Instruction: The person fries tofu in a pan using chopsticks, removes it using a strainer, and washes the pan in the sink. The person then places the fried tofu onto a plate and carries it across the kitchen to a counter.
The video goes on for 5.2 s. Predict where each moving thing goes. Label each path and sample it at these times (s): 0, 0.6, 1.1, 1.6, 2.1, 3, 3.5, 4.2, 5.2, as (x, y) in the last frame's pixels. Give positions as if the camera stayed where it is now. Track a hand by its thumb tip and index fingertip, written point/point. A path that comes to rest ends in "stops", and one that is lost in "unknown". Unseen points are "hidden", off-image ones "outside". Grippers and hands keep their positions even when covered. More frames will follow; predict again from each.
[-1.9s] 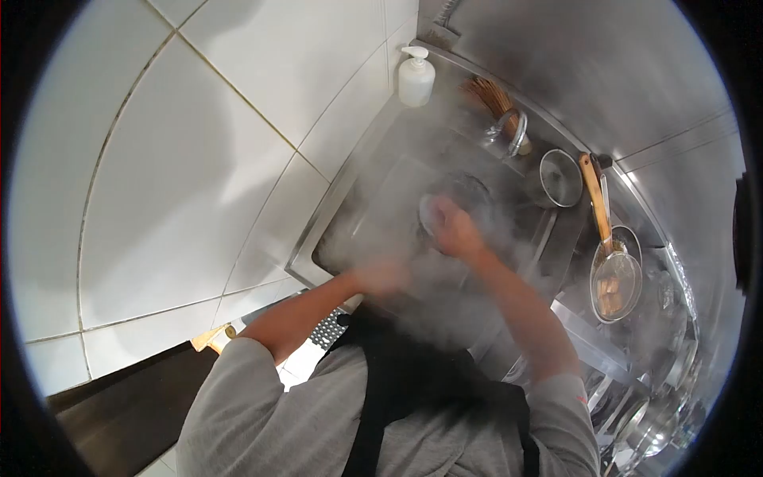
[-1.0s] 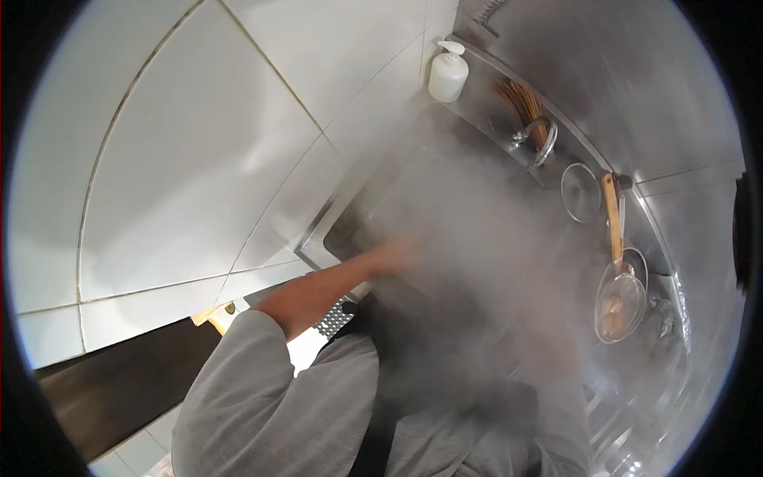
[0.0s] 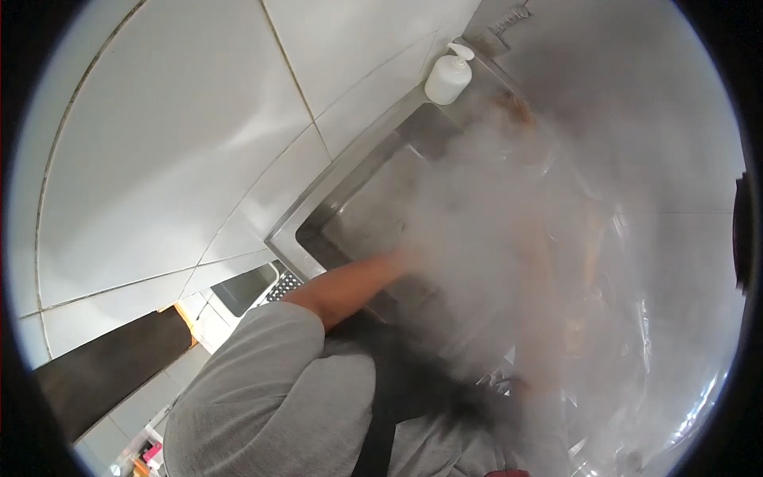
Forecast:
small black frying pan: hidden (461, 212) (466, 214) (442, 218) (468, 192) (449, 190) (479, 252) (480, 403) (426, 428)
left hand: (427, 248)/(430, 241) (415, 244)/(413, 228) (420, 270)/(418, 265) (392, 263)/(389, 253) (414, 238)/(412, 223) (379, 256)/(377, 252) (372, 291)/(360, 275) (396, 395)/(396, 379) (413, 428)/(413, 427)
right hand: (517, 209)/(523, 196) (517, 183)/(503, 174) (466, 190)/(468, 184) (502, 194)/(491, 189) (519, 170)/(511, 167) (496, 274)/(522, 249) (405, 432)/(419, 420) (261, 416)/(259, 411) (261, 441)/(257, 434)

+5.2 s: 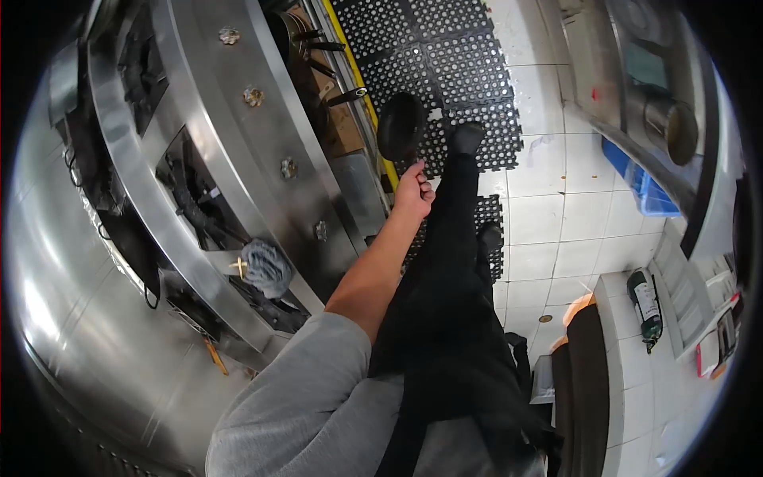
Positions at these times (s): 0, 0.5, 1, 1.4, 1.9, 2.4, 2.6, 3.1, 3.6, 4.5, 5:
wire strainer with wooden handle: (198, 324) (198, 324) (198, 324) (198, 324) (198, 324) (198, 324) (198, 324) (198, 324) (200, 304) (198, 329) (171, 376)
fried tofu pieces: (196, 321) (196, 321) (196, 321) (196, 321) (196, 321) (196, 321) (196, 321) (196, 321) (203, 298) (187, 321) (156, 370)
left hand: (421, 161)/(416, 171) (320, 118)/(323, 117) (446, 152)/(450, 149) (402, 216)/(411, 206) (401, 305)/(409, 287) (402, 345)/(393, 316) (334, 361)/(339, 330) (239, 366)/(240, 353) (219, 364)/(214, 364) (242, 382)/(244, 375) (220, 419)/(216, 411)
right hand: (524, 396)/(521, 394) (545, 386)/(538, 386) (574, 339)/(575, 326) unknown

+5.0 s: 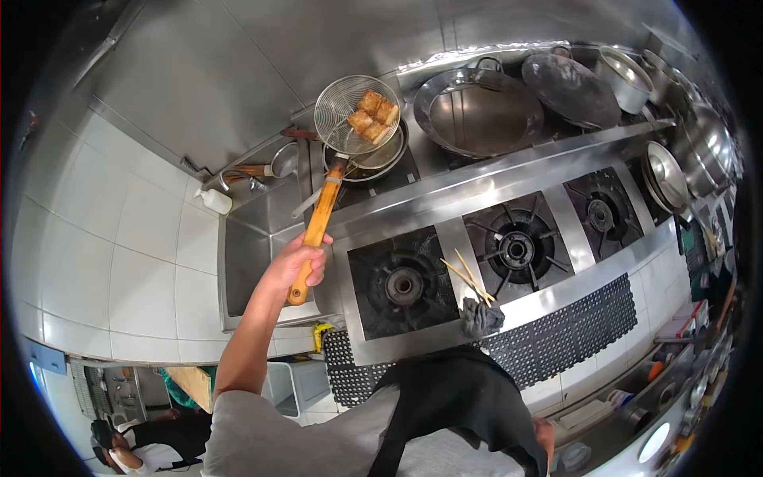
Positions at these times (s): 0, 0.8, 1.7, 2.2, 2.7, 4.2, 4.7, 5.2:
wire strainer with wooden handle: (351, 134) (641, 423) (637, 407) (631, 468) outside (380, 154) (376, 162) (376, 162)
round white plate: (653, 441) (653, 441) (654, 441) outside outside stops
fried tofu pieces: (373, 117) (645, 438) (642, 421) (627, 475) outside outside stops
left hand: (322, 250)/(330, 240) (574, 472)/(578, 465) (597, 450)/(599, 444) (610, 469)/(610, 465) outside (356, 237)/(365, 227) (499, 296)/(516, 303) (490, 387)/(486, 385)
right hand: (533, 417)/(532, 417) outside (643, 461)/(640, 467) outside outside (578, 442)/(594, 437) outside outside

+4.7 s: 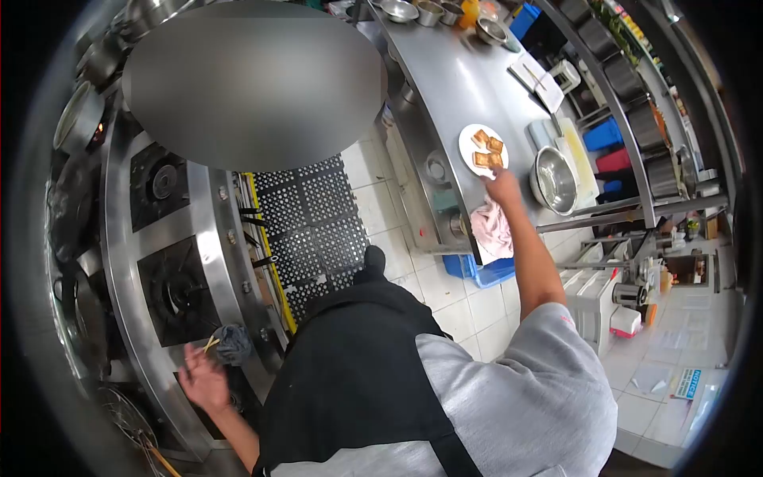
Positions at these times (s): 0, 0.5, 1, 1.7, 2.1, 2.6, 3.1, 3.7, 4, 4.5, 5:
round white plate: (483, 150) (480, 154) (480, 154) (480, 154) (480, 153) (479, 147) (397, 57) (429, 119) (496, 208) (559, 281) (593, 282)
pink cloth: (492, 229) (492, 229) (492, 229) (503, 218) (502, 235) (489, 203) (485, 78) (517, 201) stops
fried tofu pieces: (486, 150) (483, 149) (486, 145) (492, 148) (487, 152) (486, 142) (406, 52) (440, 117) (506, 209) (564, 283) (597, 283)
left hand: (180, 368)/(188, 344) (290, 346)/(293, 344) (283, 323)/(287, 324) (395, 189)/(393, 192) (461, 145)/(453, 135) (465, 135)/(465, 131) (372, 59)/(372, 54) (396, 116)/(394, 108) (471, 197)/(471, 187) (553, 268)/(556, 259) (589, 274)/(590, 267)
right hand: (481, 177)/(492, 167) (483, 139)/(487, 130) (490, 149)/(494, 132) (492, 208)/(510, 196) (500, 231)/(519, 223) (475, 178)/(499, 178) (464, 60)/(482, 66) (504, 187)/(520, 181) (491, 289)/(501, 285) (474, 394)/(475, 394) (503, 386)/(497, 387)

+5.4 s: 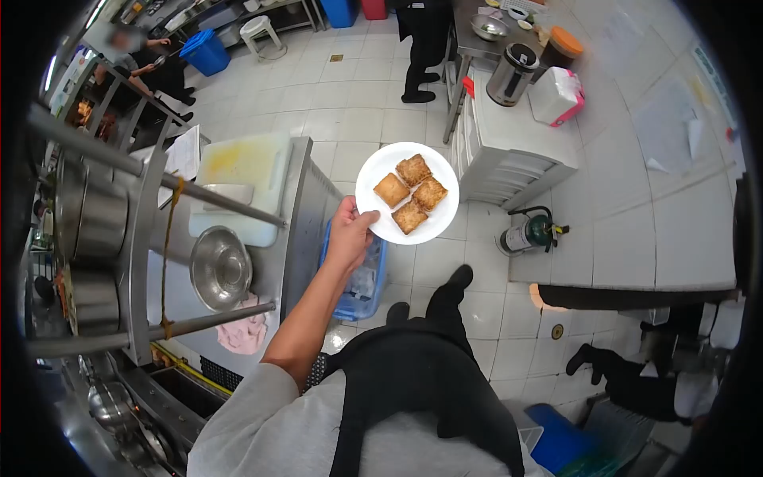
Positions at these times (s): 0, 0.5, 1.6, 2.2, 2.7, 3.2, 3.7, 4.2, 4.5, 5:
round white plate: (407, 193) (480, 126) (425, 20) (456, 32) (454, 32) (454, 32) (454, 32) (454, 32) (454, 32) hidden
fried tofu pieces: (410, 193) (467, 140) (426, 36) (457, 45) (453, 42) (453, 42) (453, 42) (453, 42) hidden hidden
left hand: (378, 213)/(369, 204) (439, 152)/(430, 146) (413, 37)/(407, 36) (445, 47)/(440, 48) (402, 202)/(398, 206) (407, 146)/(408, 153) (371, 361)/(360, 355) (413, 411)/(411, 410) outside/(425, 476) outside
right hand: (482, 379)/(478, 384) (543, 224)/(541, 229) (551, 256)/(551, 260) (548, 188)/(548, 196) (550, 190)/(551, 199) (552, 233)/(549, 232) (525, 244)/(528, 249) (537, 317)/(541, 318) (524, 296)/(520, 294) (484, 372)/(485, 372)

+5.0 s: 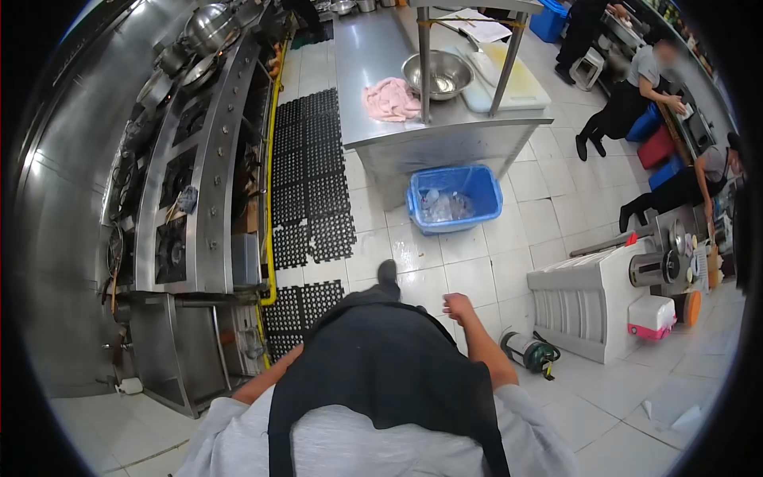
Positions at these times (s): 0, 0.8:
left hand: (310, 353)/(309, 353) (289, 281)/(293, 281)
right hand: (444, 298)/(444, 301) (418, 318)/(421, 314)

